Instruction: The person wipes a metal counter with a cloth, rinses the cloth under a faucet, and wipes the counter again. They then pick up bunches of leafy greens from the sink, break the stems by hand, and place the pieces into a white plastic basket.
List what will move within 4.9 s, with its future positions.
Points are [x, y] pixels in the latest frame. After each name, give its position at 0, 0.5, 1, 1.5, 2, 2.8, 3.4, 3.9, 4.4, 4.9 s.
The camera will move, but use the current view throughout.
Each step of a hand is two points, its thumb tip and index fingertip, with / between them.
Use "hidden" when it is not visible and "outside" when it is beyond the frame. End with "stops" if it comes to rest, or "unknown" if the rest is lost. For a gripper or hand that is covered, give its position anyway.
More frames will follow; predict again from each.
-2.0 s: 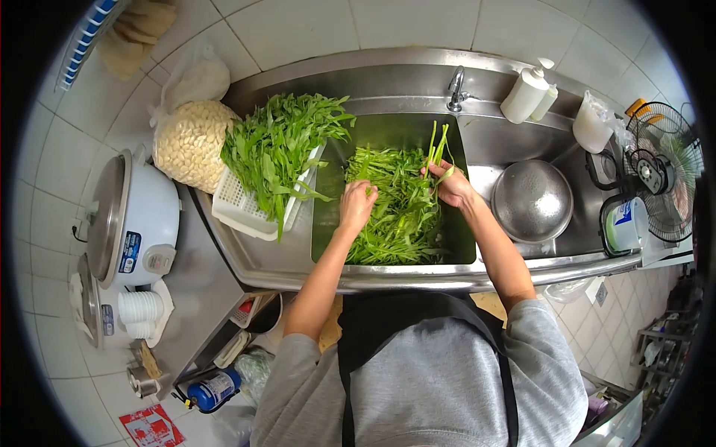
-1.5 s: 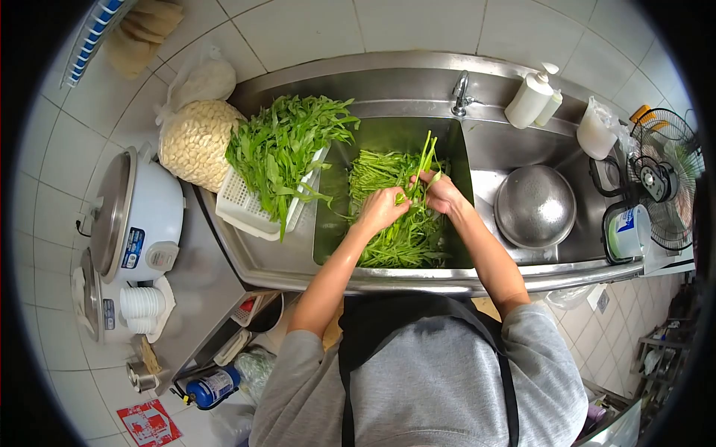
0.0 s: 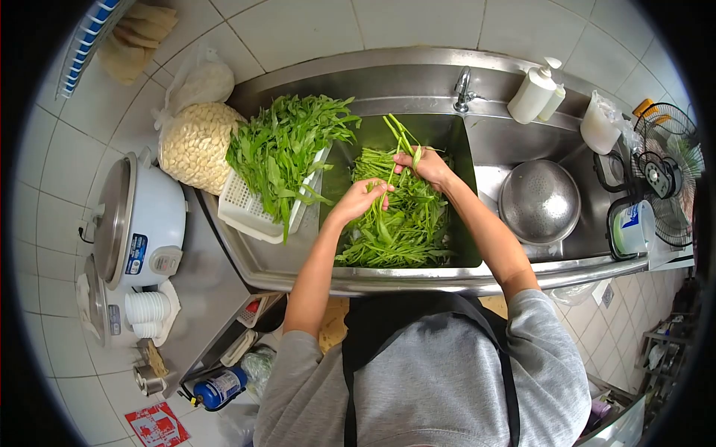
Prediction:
bunch of water spinach stalks: [403, 154] [402, 162] [425, 170] [428, 176] [415, 177] [419, 168] [430, 188] [424, 176] [412, 182] [402, 180]
left hand: [387, 180]/[392, 189] [367, 175]/[372, 181] [393, 205]/[386, 204] [395, 198]/[389, 198] [400, 200]/[399, 203] [376, 189]/[378, 199] [375, 191]/[369, 193] [420, 191]/[415, 191] [404, 194]/[401, 193] [403, 191]/[402, 192]
right hand: [394, 153]/[396, 157] [391, 167]/[395, 169] [416, 157]/[413, 166] [416, 164]/[423, 171] [399, 172]/[406, 174] [406, 164]/[412, 173] [421, 182]/[419, 187] [413, 177]/[418, 182] [411, 173]/[409, 177] [404, 177]/[406, 180]

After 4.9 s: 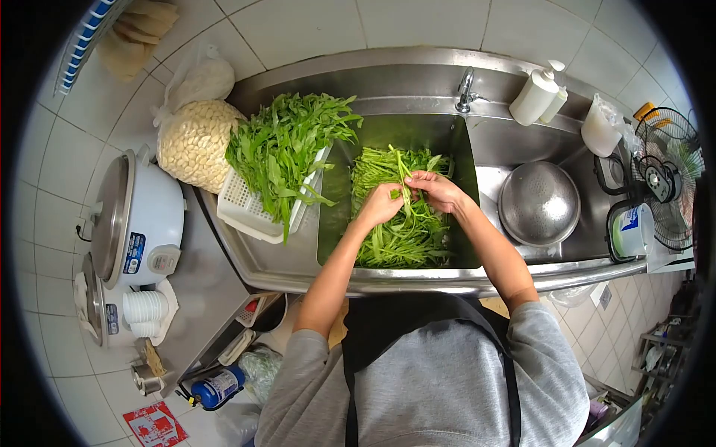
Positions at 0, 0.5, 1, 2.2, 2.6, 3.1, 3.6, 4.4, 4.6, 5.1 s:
bunch of water spinach stalks: [404, 181] [438, 172] [426, 179] [414, 176] [411, 178] [411, 168] [447, 223] hidden hidden hidden
handful of leafy green tips: hidden hidden hidden hidden hidden [373, 227] [363, 205] [445, 167] [433, 148] [422, 162]
left hand: [406, 192]/[404, 193] [345, 183]/[354, 189] [409, 194]/[405, 192] [406, 197]/[398, 195] [406, 197]/[407, 200] [389, 190]/[393, 200] [364, 175]/[366, 183] [444, 142]/[439, 140] [417, 125]/[417, 127] [397, 160]/[404, 165]
right hand: [407, 178]/[408, 181] [446, 154]/[447, 159] [432, 158]/[436, 165] [411, 167]/[415, 158] [410, 170]/[415, 177] [404, 165]/[411, 175] [441, 219]/[447, 216] [433, 115]/[428, 119] [446, 136]/[451, 137] [424, 141]/[430, 134]

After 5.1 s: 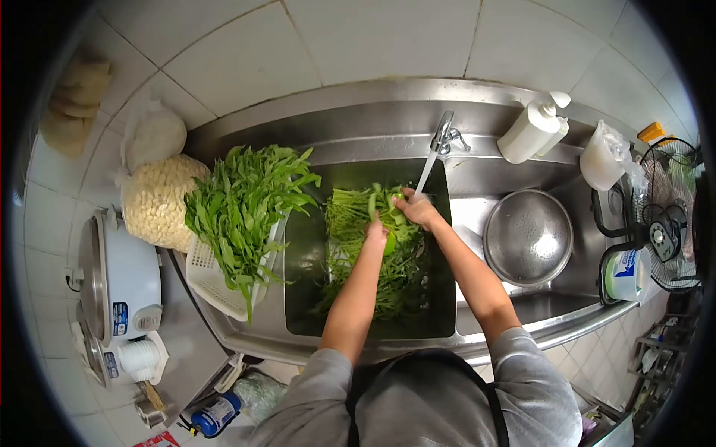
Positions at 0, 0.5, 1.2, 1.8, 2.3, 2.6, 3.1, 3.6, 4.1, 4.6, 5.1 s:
handful of leafy green tips: [394, 215] [417, 220] [388, 251] [200, 257] hidden hidden hidden hidden hidden hidden hidden
left hand: [367, 209]/[377, 213] [422, 200]/[419, 196] [392, 219]/[387, 217] [192, 276]/[200, 264] [204, 276]/[196, 270] [179, 297]/[176, 291] [226, 255]/[222, 245] [218, 260]/[209, 251] [269, 307]/[254, 291] [345, 264]/[343, 262] [367, 275]/[362, 272]
right hand: [393, 198]/[402, 185] [425, 187]/[424, 182] [470, 131]/[468, 129] [204, 233]/[178, 243] [198, 263]/[184, 262] [173, 266]/[170, 263] [182, 224]/[178, 207] [391, 238]/[392, 234] [365, 246]/[357, 238] [385, 203]/[382, 195] [392, 184]/[388, 177]

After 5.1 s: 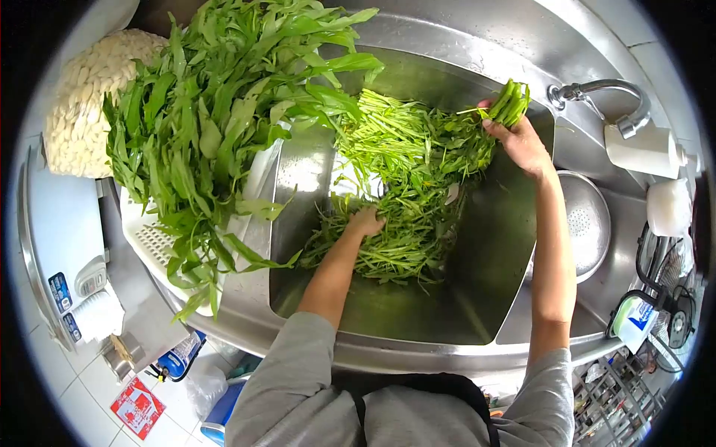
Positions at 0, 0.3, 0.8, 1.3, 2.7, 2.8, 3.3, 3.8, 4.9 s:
thick bunch of water spinach stalks: [487, 129] [511, 140] [535, 153] [545, 175] [527, 208] [533, 214] [541, 208] [503, 213] [475, 274]
left hand: [381, 216]/[373, 209] [356, 216]/[362, 211] [352, 185]/[358, 186] [371, 183]/[379, 186] [482, 268]/[505, 273] [480, 265]/[509, 270] [458, 243]/[448, 219] [443, 239]/[435, 222] [380, 198]/[387, 189]
right hand: [488, 120]/[481, 106] [517, 132]/[512, 115] [544, 147]/[540, 127] [548, 167]/[545, 145] [513, 182]/[482, 170] [523, 194]/[497, 179] [523, 186]/[512, 168] [476, 199]/[473, 180] [464, 278]/[459, 261]

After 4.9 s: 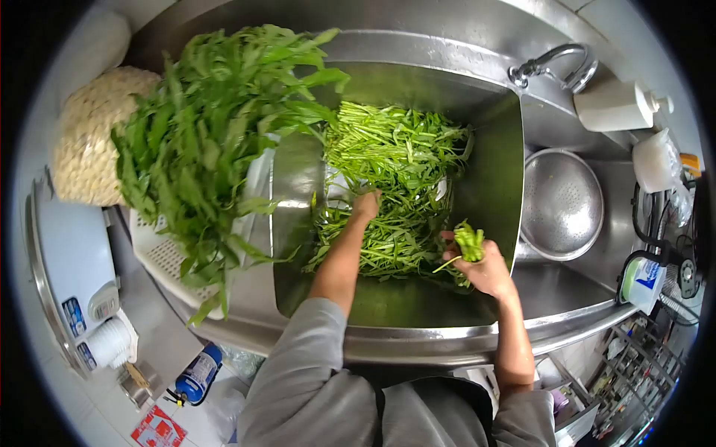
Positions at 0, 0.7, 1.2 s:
thick bunch of water spinach stalks: [465, 253] [505, 243] [419, 222]
left hand: [372, 202]/[378, 193] [382, 220]/[395, 208] [395, 216]/[387, 210]
right hand: [455, 258]/[448, 243] [498, 227]/[494, 214] [402, 234]/[408, 212]

